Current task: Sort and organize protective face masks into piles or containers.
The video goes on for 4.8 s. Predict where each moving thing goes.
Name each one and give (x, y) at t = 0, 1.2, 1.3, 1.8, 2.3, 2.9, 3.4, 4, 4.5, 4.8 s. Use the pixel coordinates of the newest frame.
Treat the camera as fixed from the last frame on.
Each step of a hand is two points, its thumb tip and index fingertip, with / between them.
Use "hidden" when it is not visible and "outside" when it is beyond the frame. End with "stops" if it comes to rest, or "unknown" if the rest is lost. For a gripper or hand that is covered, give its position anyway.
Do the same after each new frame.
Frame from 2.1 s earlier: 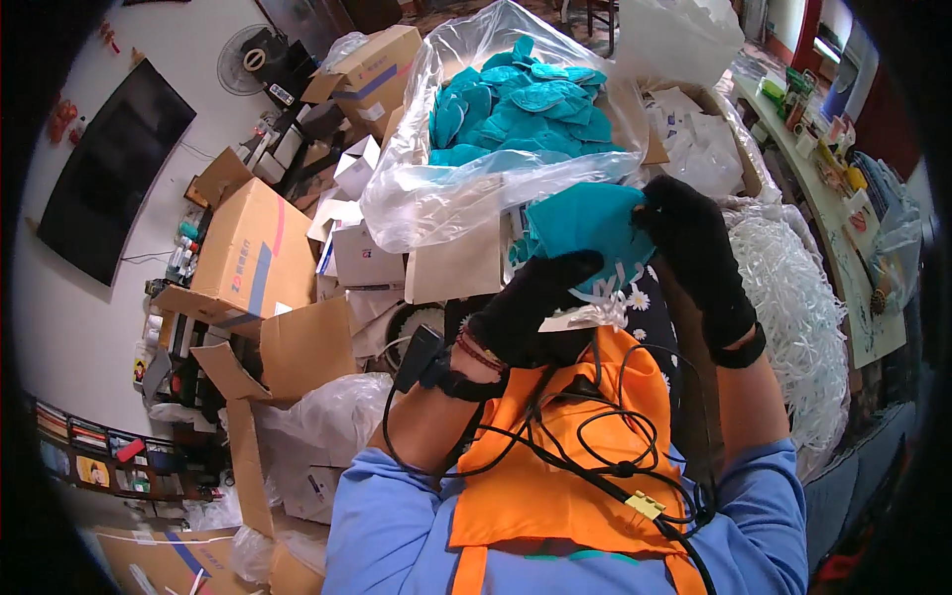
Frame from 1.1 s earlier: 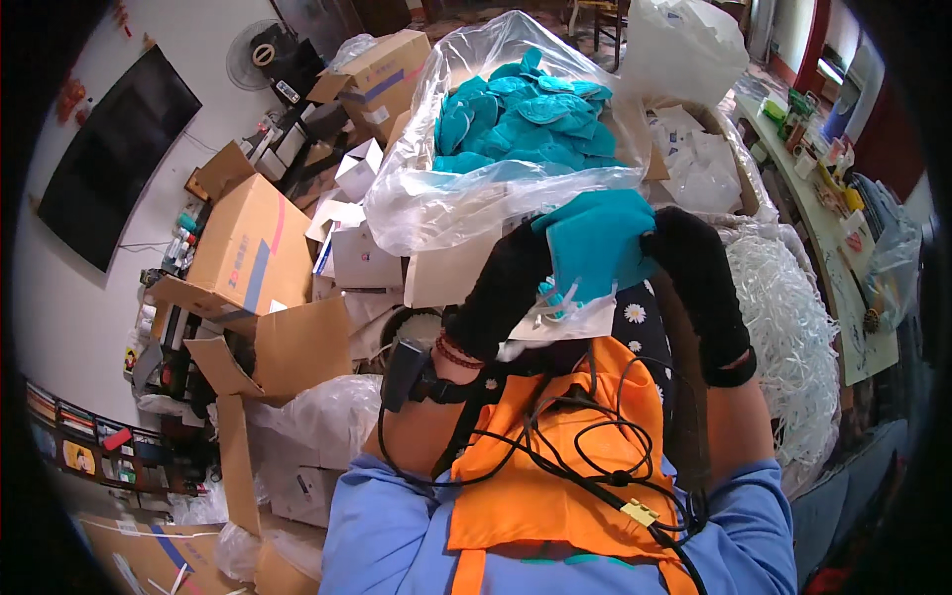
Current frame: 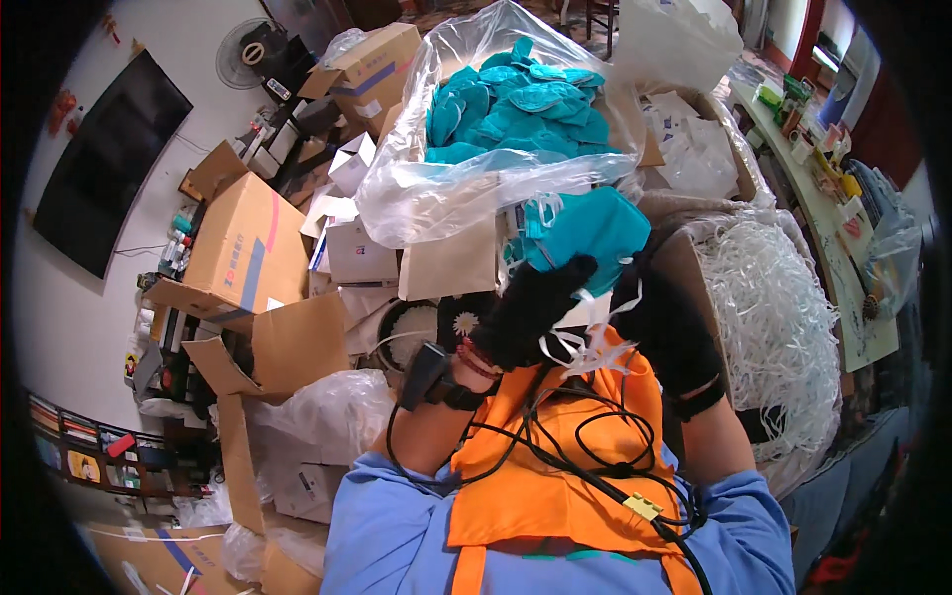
stack of teal face masks: (592, 235) (533, 180) (559, 201) (594, 242) (625, 285) (597, 249) (583, 254) (583, 249) (627, 261) (651, 284)
bunch of white elastic straps: (591, 342) (521, 279) (548, 279) (622, 343) (676, 281) (645, 371) (664, 271) (668, 286) (701, 259) (692, 257)
left hand: (599, 272)/(606, 241) (522, 217)/(533, 203) (541, 232)/(548, 217) (580, 299)/(589, 263) (625, 341)/(627, 313) (610, 308)/(614, 294) (604, 341)/(610, 299) (606, 330)/(613, 297) (624, 303)/(638, 319) (614, 311)/(640, 321)
right hand: (631, 303)/(623, 276) (694, 286)/(684, 272) (685, 265)/(676, 232) (619, 290)/(605, 293) (705, 245)/(689, 234) (666, 287)/(637, 276) (643, 272)/(645, 279) (670, 272)/(670, 260) (730, 254)/(720, 230) (639, 290)/(614, 277)

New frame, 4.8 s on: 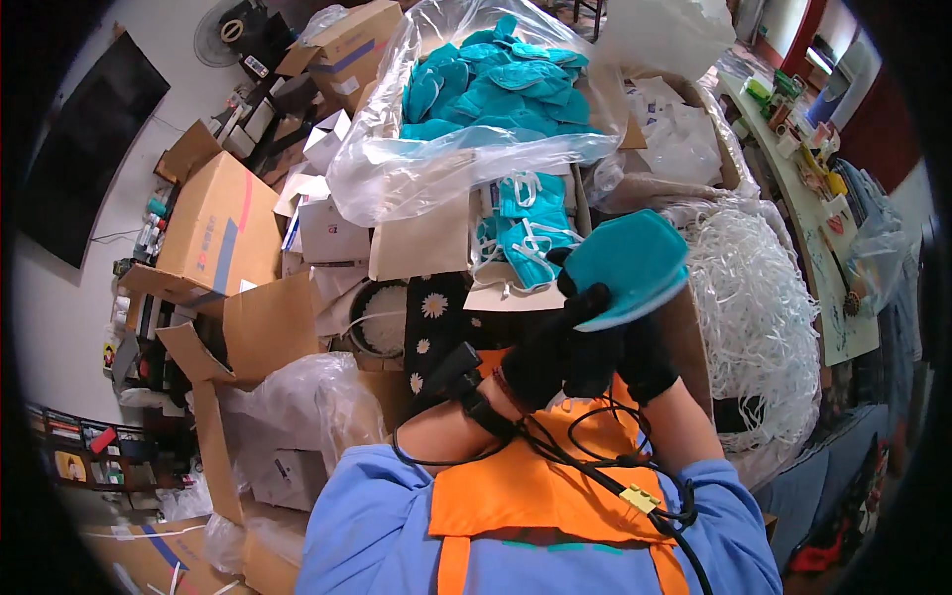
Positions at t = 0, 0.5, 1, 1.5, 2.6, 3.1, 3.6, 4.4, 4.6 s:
stack of teal face masks: (628, 268) (587, 252) (555, 241) (560, 245) (567, 266) (562, 249) (558, 260) (558, 259) (576, 257)
bunch of white elastic straps: (671, 242) (651, 238) (635, 269) (637, 268) (625, 286) (632, 267) (608, 311) (630, 288) (637, 296)
left hand: (588, 295)/(616, 306) (596, 298)/(601, 257) (561, 245)/(559, 227) (569, 271)/(560, 245) (592, 317)/(595, 295) (578, 304)/(583, 285) (581, 310)/(589, 283) (587, 313)/(591, 276) (597, 317)/(600, 273)
right hand: (616, 274)/(590, 260) (644, 243)/(623, 230) (608, 274)/(611, 268) (620, 269)/(611, 270) (647, 255)/(638, 238) (614, 273)/(610, 281) (615, 305)/(615, 261) (631, 276)/(622, 258) (648, 273)/(629, 260)

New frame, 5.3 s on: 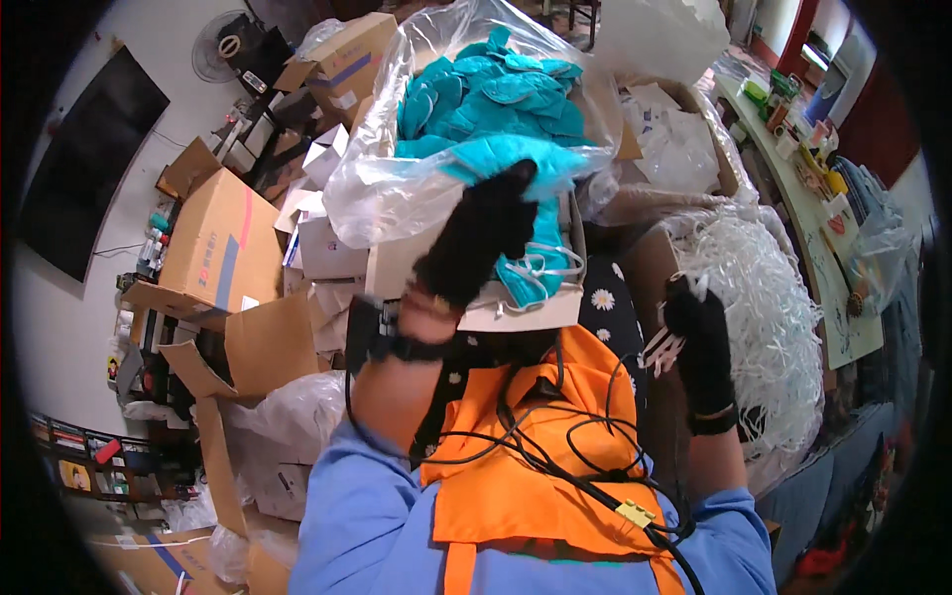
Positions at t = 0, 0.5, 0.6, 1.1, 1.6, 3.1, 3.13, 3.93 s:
stack of teal face masks: (513, 161) (473, 152) stops
bunch of white elastic straps: (665, 339) (653, 299) (653, 298) (644, 289) (649, 303) (660, 305) (659, 305) (624, 304)
left hand: (538, 205)/(538, 196) (574, 231)/(589, 218) (591, 286)/(613, 267) (631, 347)/(643, 325) (628, 353)/(627, 363) (625, 308)/(640, 314) (629, 317)/(641, 314) (618, 341)/(628, 311)
right hand: (679, 289)/(671, 288) (689, 245)/(668, 249) (696, 241)/(671, 244) (685, 232)/(659, 249) (708, 228)/(681, 241) (709, 255)/(676, 268) (706, 255)/(674, 269) (680, 262)/(663, 280)

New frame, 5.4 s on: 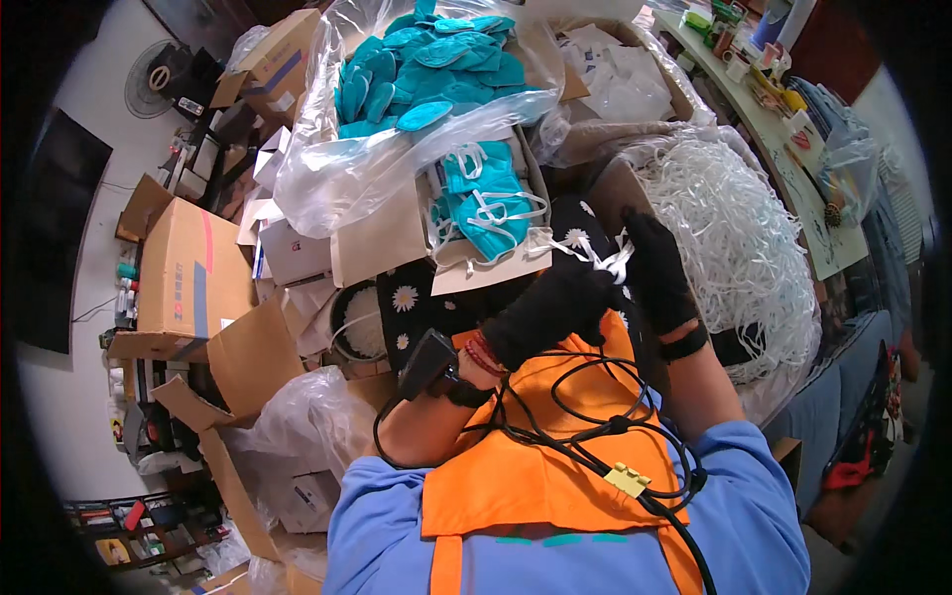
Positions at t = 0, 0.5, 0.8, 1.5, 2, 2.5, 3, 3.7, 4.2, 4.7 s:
bunch of white elastic straps: (598, 256) (574, 260) (588, 273) (574, 280) (580, 277) (580, 278) (584, 279) (574, 275) (578, 286) (575, 312)
left hand: (608, 313)/(611, 295) (579, 302)/(591, 284) (572, 282)/(584, 248) (582, 296)/(585, 295) (570, 267)/(579, 296) (585, 289)/(589, 289) (581, 276)/(588, 293) (577, 334)/(588, 303) (578, 332)/(588, 308) (565, 328)/(569, 311)
right hand: (627, 217)/(620, 224) (650, 251)/(660, 219) (585, 288)/(587, 252) (598, 280)/(596, 269) (614, 284)/(614, 270) (609, 288)/(603, 273) (603, 292)/(604, 271) (589, 293)/(591, 274) (602, 292)/(605, 228) (571, 335)/(559, 319)

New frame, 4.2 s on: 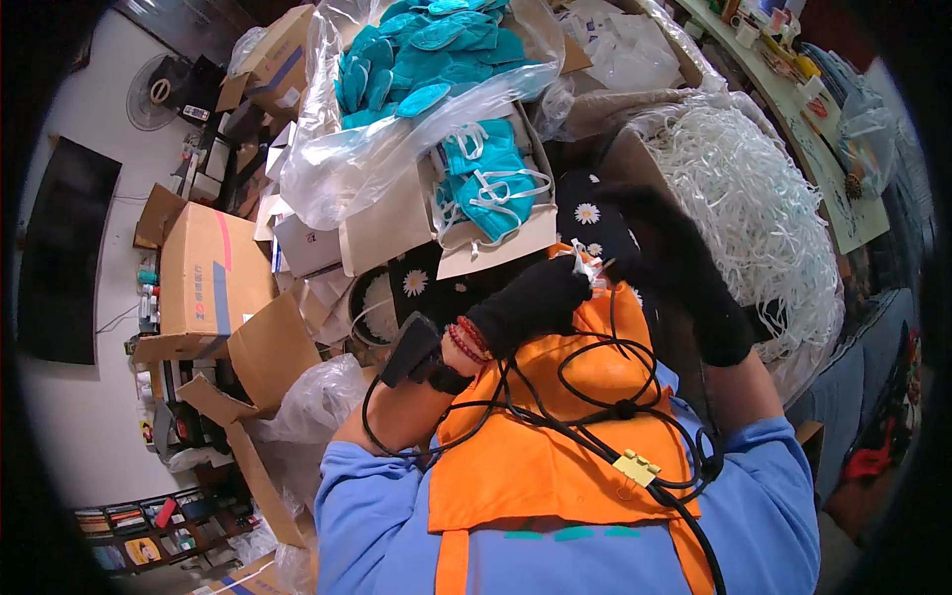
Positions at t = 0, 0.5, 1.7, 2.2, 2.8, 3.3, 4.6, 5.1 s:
bunch of white elastic straps: (586, 265) (583, 292) (590, 310) (612, 293) (628, 455) (753, 183) (648, 220) hidden
left hand: (588, 312)/(598, 287) (573, 309)/(577, 291) (578, 331)/(581, 339) (598, 327)/(614, 317) (489, 426)/(496, 407) (448, 375)/(446, 357) (384, 287)/(393, 269) (352, 277)/(345, 265)
right hand: (606, 272)/(607, 203) (579, 316)/(568, 300) (598, 326)/(594, 325) (615, 294)/(588, 305) (666, 251)/(642, 252) (731, 142)/(713, 140) (676, 171)/(649, 157) (765, 136)/(766, 120)

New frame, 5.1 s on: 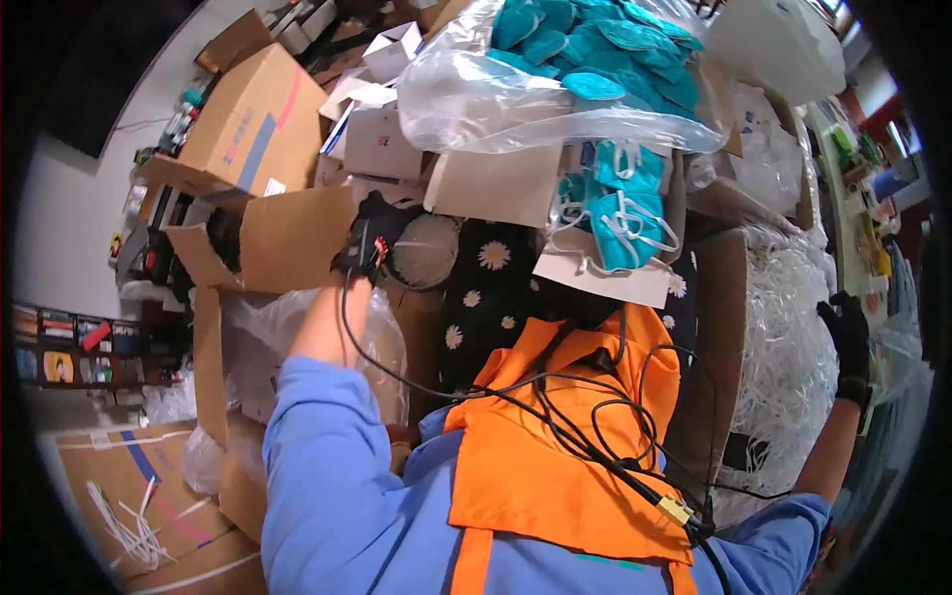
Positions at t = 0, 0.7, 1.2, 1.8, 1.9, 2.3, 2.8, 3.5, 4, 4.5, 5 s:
teal face mask with white straps: (626, 231) (626, 231) (621, 239) (648, 284) (662, 277) (711, 301) (703, 322) (660, 277) (706, 230) (688, 255) (685, 236)
teal face mask with white straps: (629, 167) (629, 167) (634, 173) (644, 194) (658, 196) (673, 198) (707, 163) (715, 215) (685, 196) (672, 222) (669, 213)
left hand: (414, 206)/(412, 190) (601, 171)/(589, 161) (612, 185)/(602, 164) (628, 168)/(619, 155) (636, 162)/(634, 146) (664, 153)/(676, 116) (643, 125)/(662, 112) (671, 210)/(675, 184) (655, 216)/(675, 223) (644, 254)/(648, 238) (637, 272)/(653, 236)
right hand: (835, 309)/(843, 296) (652, 201)/(658, 189) (639, 221)/(649, 201) (682, 258)/(684, 242) (691, 267)/(694, 250) (728, 276)/(735, 256) (712, 278)/(710, 246) (682, 253)/(688, 234) (714, 236)/(717, 226) (709, 246)/(713, 224) (712, 244)/(719, 213)

